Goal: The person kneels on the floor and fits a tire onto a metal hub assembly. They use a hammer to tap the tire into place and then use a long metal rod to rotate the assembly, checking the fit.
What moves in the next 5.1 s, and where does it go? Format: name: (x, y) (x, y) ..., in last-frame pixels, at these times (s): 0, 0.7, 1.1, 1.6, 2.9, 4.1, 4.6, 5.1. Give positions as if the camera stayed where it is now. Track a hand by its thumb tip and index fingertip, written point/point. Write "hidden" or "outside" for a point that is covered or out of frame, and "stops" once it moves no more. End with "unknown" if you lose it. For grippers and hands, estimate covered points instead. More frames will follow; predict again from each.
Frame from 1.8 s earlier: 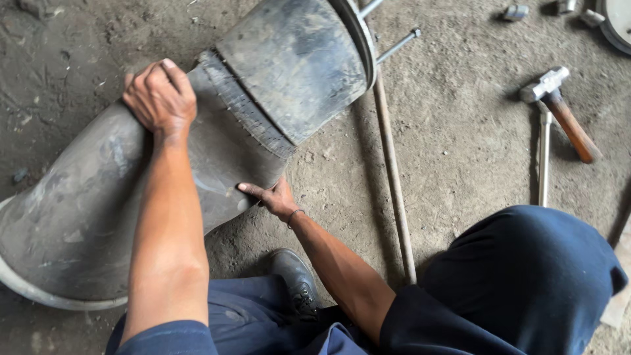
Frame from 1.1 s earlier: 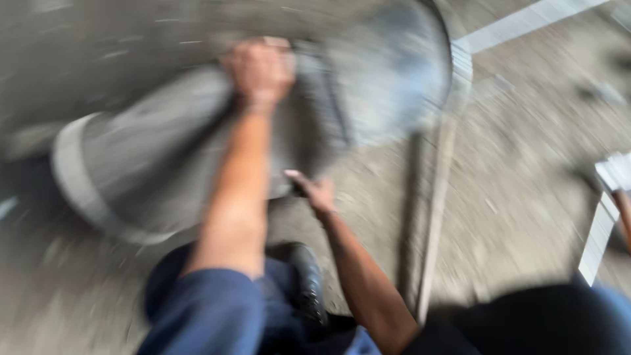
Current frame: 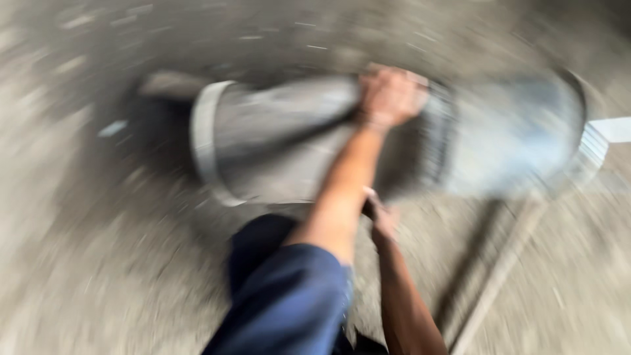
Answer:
grey rubber sleeve with metal hub: (389, 143) (370, 160) (368, 158) (366, 160) (369, 154) stops
left hand: (424, 85)/(412, 70) (410, 85)/(401, 93) (410, 84)/(398, 95) (415, 86)/(403, 96) (416, 79)/(403, 90) (411, 82)/(404, 86) (421, 81)/(410, 84) (421, 78)/(409, 87)

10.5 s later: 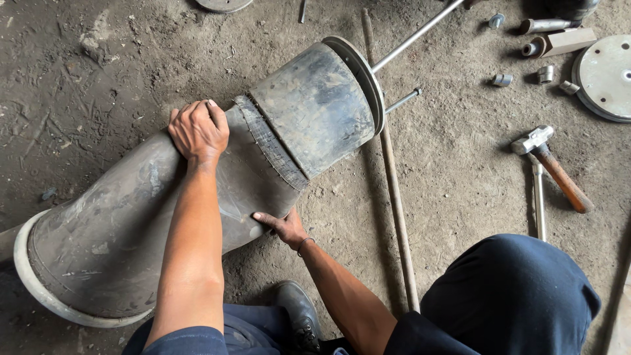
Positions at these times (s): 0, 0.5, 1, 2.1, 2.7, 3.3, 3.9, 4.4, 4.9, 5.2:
grey rubber sleeve with metal hub: (223, 182) (223, 183) (227, 185) (231, 185) stops

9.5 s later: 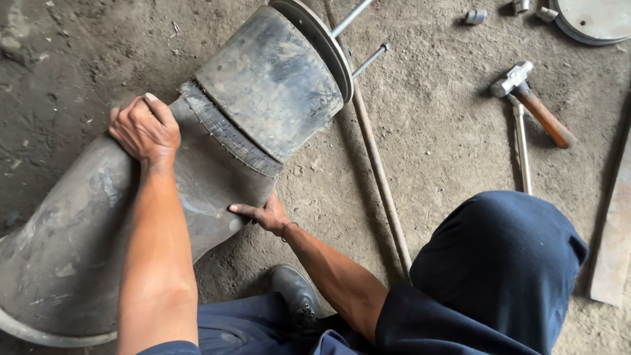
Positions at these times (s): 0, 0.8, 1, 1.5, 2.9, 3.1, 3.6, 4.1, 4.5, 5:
grey rubber sleeve with metal hub: (189, 185) (189, 183) (192, 183) (191, 185) (195, 182) stops
left hand: (151, 95)/(158, 110) (151, 93)/(157, 109) (150, 95)/(158, 110) (153, 97)/(158, 108) (158, 90)/(165, 107) (157, 88)/(164, 105) (158, 83)/(162, 103) (154, 81)/(160, 94) (156, 80)/(163, 95) (153, 76)/(160, 95)
right hand: (234, 209)/(242, 201) (233, 207)/(240, 198) (233, 205)/(245, 191) (229, 210)/(241, 192) (231, 209)/(241, 200) (233, 207)/(244, 194) (230, 206)/(244, 193) (233, 200)/(248, 188) (234, 199)/(254, 186) (229, 202)/(245, 187)

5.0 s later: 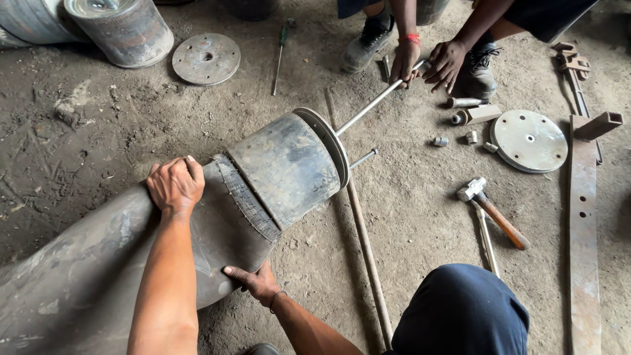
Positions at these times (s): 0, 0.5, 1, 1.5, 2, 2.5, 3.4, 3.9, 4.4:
right hand: (226, 270)/(240, 259) (228, 271)/(246, 257) (230, 271)/(238, 274) (235, 268)/(238, 268) (237, 268)/(243, 260) (237, 271)/(245, 258) (235, 271)/(247, 258) (236, 271)/(244, 260) (237, 273)/(243, 261)

